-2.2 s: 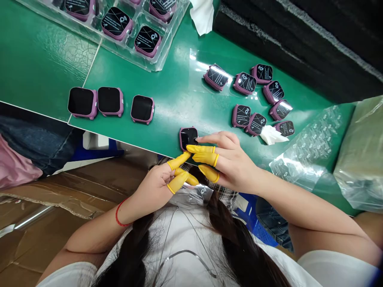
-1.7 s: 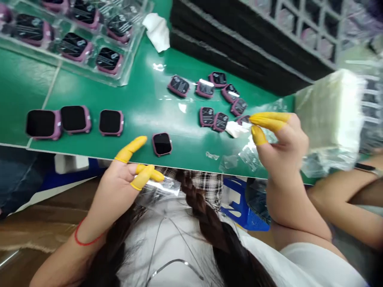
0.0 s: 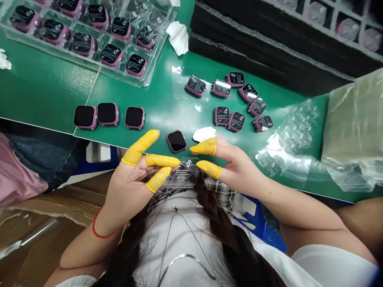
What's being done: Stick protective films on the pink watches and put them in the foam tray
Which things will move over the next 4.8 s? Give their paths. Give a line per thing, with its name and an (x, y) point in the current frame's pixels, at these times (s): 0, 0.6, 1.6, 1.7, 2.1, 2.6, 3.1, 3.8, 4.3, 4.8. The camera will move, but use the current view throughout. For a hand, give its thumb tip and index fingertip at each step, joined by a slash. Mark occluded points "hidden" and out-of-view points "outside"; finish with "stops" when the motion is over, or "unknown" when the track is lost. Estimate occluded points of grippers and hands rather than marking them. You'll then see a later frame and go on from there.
clear film backing sheet: (178, 174) (181, 177) (184, 187) (186, 184) (182, 179) (181, 179) (181, 178) (180, 176) (179, 175) (178, 173)
printed protective film: hidden (193, 165) (183, 135) (179, 135) (176, 136) stops
left hand: (173, 168)/(156, 130) (173, 164)/(173, 150) (179, 173)/(183, 161) (182, 174)/(185, 159) (180, 171)/(184, 156) (178, 172)/(183, 156) (176, 173)/(183, 157) (173, 175)/(182, 152) (173, 174)/(182, 151) (174, 174)/(181, 147)
right hand: (200, 163)/(192, 155) (200, 164)/(198, 163) (193, 132)/(198, 136) (186, 128)/(191, 132) (181, 129)/(187, 133) (178, 130)/(185, 135) (176, 129)/(183, 134) stops

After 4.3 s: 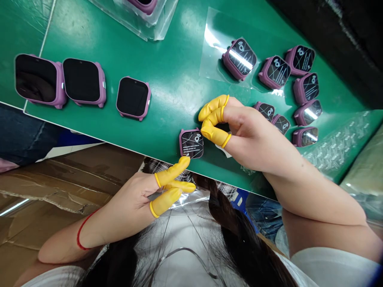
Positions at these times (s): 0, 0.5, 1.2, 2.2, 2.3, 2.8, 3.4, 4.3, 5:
pink smartwatch: (191, 144) (191, 144) (191, 139) (211, 50) stops
pink smartwatch: (133, 98) (133, 98) (133, 98) (133, 98) (133, 98) (133, 98) (176, 139) stops
clear film backing sheet: (190, 198) (190, 197) (177, 202) (143, 234) (152, 213) (106, 190) (144, 193) (126, 220) (126, 219)
printed protective film: (193, 144) (193, 144) (192, 140) (212, 48) stops
printed protective film: hidden hidden hidden hidden hidden (200, 134) (193, 141) (178, 141) (178, 141)
left hand: (181, 192)/(198, 164) (182, 192)/(199, 160) (162, 195)/(173, 161) unknown
right hand: (197, 132)/(204, 139) (197, 131)/(203, 139) (190, 148)/(184, 111) (162, 184)/(157, 178) (161, 178)/(157, 180) (227, 130)/(234, 138) (204, 127)/(204, 134) (187, 128)/(190, 138) (186, 128)/(190, 137)

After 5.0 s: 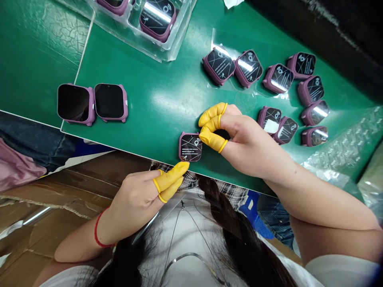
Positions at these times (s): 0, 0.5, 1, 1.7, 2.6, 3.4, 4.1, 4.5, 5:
pink smartwatch: (190, 147) (190, 147) (190, 147) (190, 147) (190, 145) (239, 102) stops
pink smartwatch: (111, 102) (111, 102) (111, 102) (111, 102) (111, 102) (129, 104) (217, 149) stops
pink smartwatch: (76, 104) (76, 104) (76, 104) (76, 104) (76, 104) (81, 105) (177, 137) stops
clear film backing sheet: (151, 223) (151, 224) (149, 222) (148, 223) (128, 219) (38, 172) hidden (163, 250) hidden
printed protective film: (191, 147) (191, 147) (191, 147) (191, 147) (191, 144) (240, 101) stops
left hand: (179, 184)/(181, 183) (178, 185)/(181, 180) (178, 180)/(176, 185) (176, 179)/(176, 180) (131, 180)/(127, 158) (97, 126)/(96, 97) unknown
right hand: (199, 135)/(203, 143) (200, 135)/(203, 143) (198, 136)/(203, 144) (198, 136)/(202, 144) (190, 154)/(187, 121) (140, 120)/(135, 96) unknown

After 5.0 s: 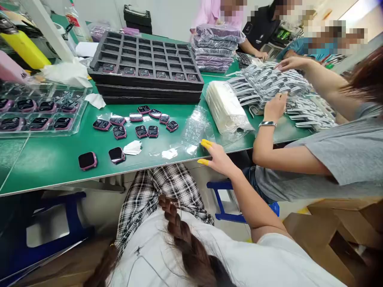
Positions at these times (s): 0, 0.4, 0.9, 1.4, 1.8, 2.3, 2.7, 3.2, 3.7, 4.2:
small white wiping cloth: (132, 148) (132, 148) (132, 148) (132, 148) (132, 148) (132, 148) (132, 148) (132, 148) (132, 152) (103, 153)
clear film backing sheet: (200, 140) (202, 142) (195, 148) (133, 181) (120, 189) (121, 182) (126, 190) (125, 190) (123, 206) (128, 206)
printed protective film: hidden hidden hidden hidden hidden (113, 161) (115, 153) (115, 151) (126, 156) (99, 157)
right hand: (196, 159)/(197, 144) (193, 160)/(191, 159) (195, 175)/(194, 175) (137, 182)/(123, 166) (118, 173)/(114, 166) (117, 155)/(117, 156) (117, 147)/(121, 150) (118, 142)/(120, 145) (128, 147)/(126, 148) (97, 149)/(105, 151)

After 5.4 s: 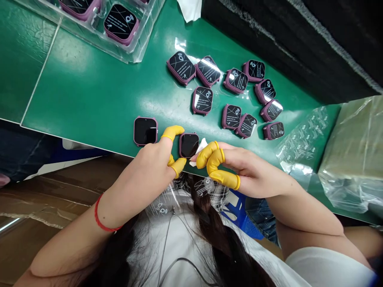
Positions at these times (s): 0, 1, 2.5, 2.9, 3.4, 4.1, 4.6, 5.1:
pink smartwatch: (189, 145) (185, 147) (185, 149) (187, 148) (192, 150) (192, 151) stops
small white wiping cloth: (199, 151) hidden (180, 140) (184, 149) (195, 156) (188, 153) (186, 156) (201, 159)
printed protective film: (205, 187) hidden (182, 169) (181, 188) (195, 194) (186, 191) (185, 192) (205, 194)
left hand: (178, 161)/(178, 137) (184, 156)/(187, 134) (176, 163)/(178, 155) (173, 163)/(175, 158) (182, 162)/(187, 139) (178, 163)/(187, 139) (179, 162)/(187, 145) (184, 166)/(190, 139)

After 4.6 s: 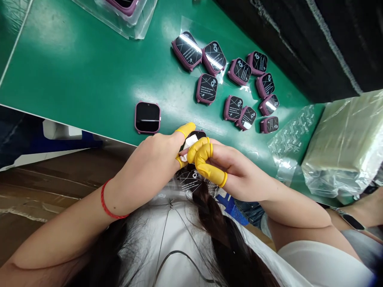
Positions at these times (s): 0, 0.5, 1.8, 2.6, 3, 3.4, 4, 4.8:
small white wiping cloth: (189, 145) (204, 149) (207, 150) (208, 141) (211, 154) (233, 140) (207, 128) (230, 149)
clear film backing sheet: (166, 195) (167, 193) (167, 188) (171, 184) (170, 185) (164, 189) (164, 192) (171, 184)
printed protective film: (190, 179) (208, 182) (209, 182) (202, 174) (209, 187) (240, 166) (208, 157) (237, 183)
left hand: (180, 152)/(188, 135) (185, 156)/(192, 129) (183, 156)/(180, 145) (182, 154)/(182, 137) (183, 156)/(174, 153) (185, 155)/(183, 130) (186, 155)/(184, 131) (185, 155)/(182, 137)
right hand: (197, 171)/(192, 173) (215, 172)/(207, 172) (216, 173)/(216, 178) (211, 167)/(208, 168) (220, 181)/(219, 184) (255, 156)/(253, 156) (226, 145)/(221, 147) (245, 173)/(244, 176)

